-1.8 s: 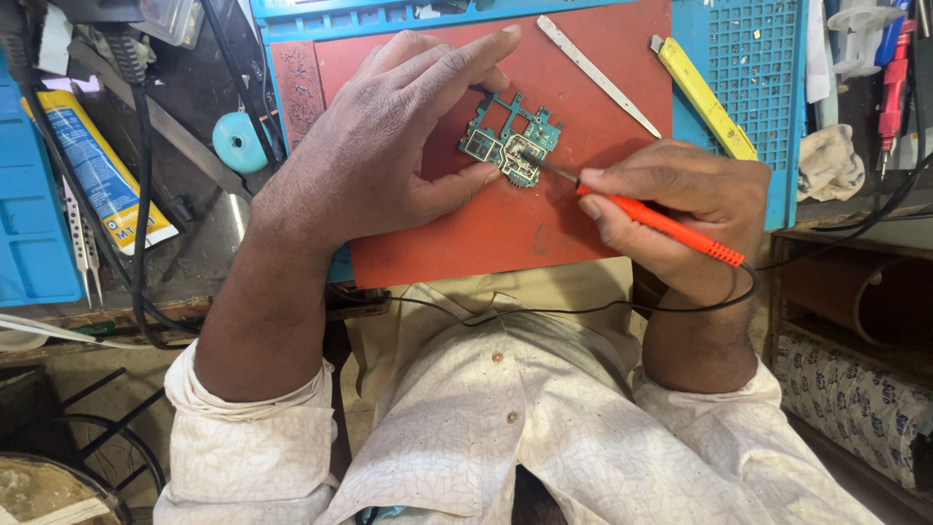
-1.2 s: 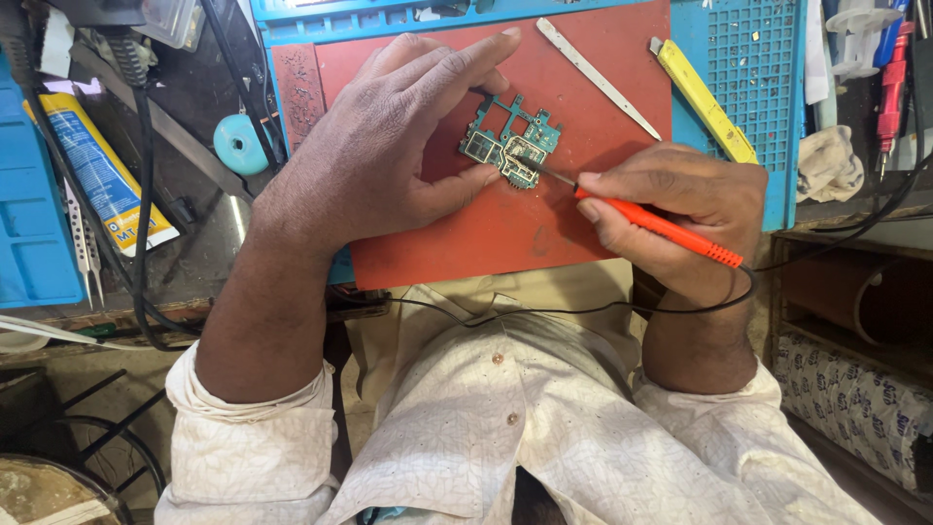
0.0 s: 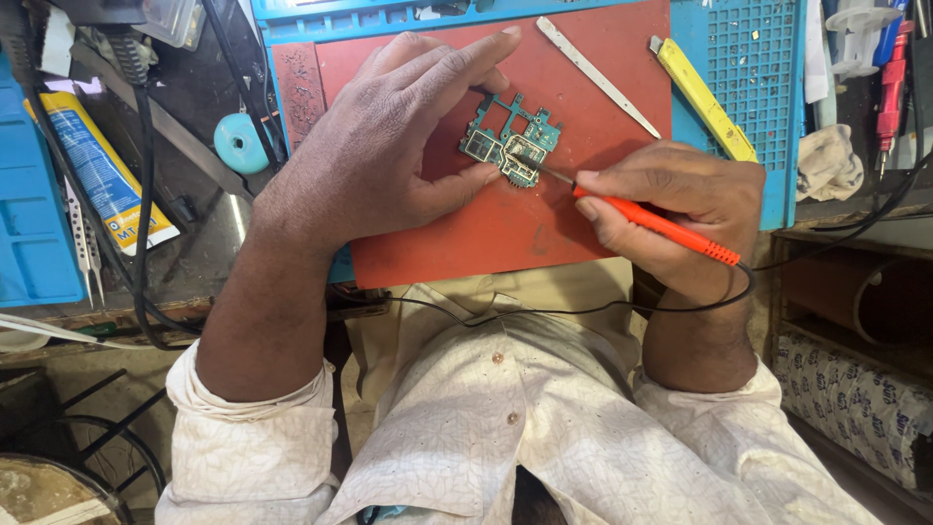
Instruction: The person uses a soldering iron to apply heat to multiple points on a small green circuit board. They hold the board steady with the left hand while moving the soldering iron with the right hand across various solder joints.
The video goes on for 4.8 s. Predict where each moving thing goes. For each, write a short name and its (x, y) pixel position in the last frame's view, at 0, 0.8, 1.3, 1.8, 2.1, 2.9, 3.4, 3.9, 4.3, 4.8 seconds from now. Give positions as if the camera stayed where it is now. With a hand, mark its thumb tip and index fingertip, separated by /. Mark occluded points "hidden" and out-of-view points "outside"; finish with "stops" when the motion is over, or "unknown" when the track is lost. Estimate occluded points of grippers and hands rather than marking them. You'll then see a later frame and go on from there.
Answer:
orange-handled soldering iron: (640, 216) (640, 217) (642, 213) (637, 217) (656, 215) (642, 233) (629, 227) (623, 230) stops
left hand: (489, 176)/(500, 31) (489, 178)/(501, 32) (487, 179)/(503, 29) (485, 176)/(506, 32) (488, 176)/(511, 23) (487, 204)/(526, 32) (490, 200)/(522, 18) (486, 199)/(505, 23) (490, 201)/(507, 25) (489, 198)/(512, 20)
right hand: (591, 198)/(594, 169) (590, 200)/(592, 172) (588, 199)/(592, 167) (588, 199)/(588, 170) (600, 197)/(604, 168) (590, 197)/(595, 177) (585, 199)/(586, 173) (575, 204)/(577, 176) (566, 207)/(570, 179) (566, 204)/(570, 175)

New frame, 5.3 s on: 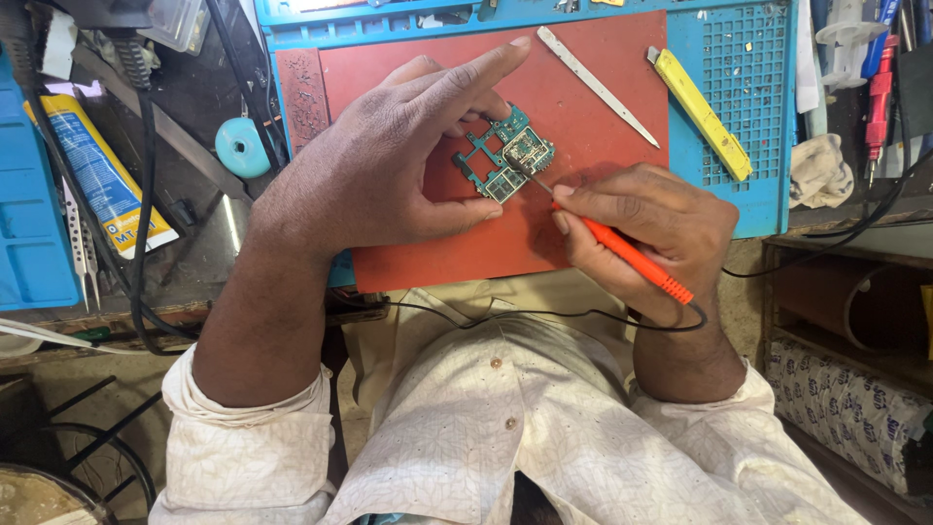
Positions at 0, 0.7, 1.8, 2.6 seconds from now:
right hand: (565, 211)/(565, 186) (563, 208)/(566, 180) (571, 199)/(584, 188) (571, 195)/(579, 180)

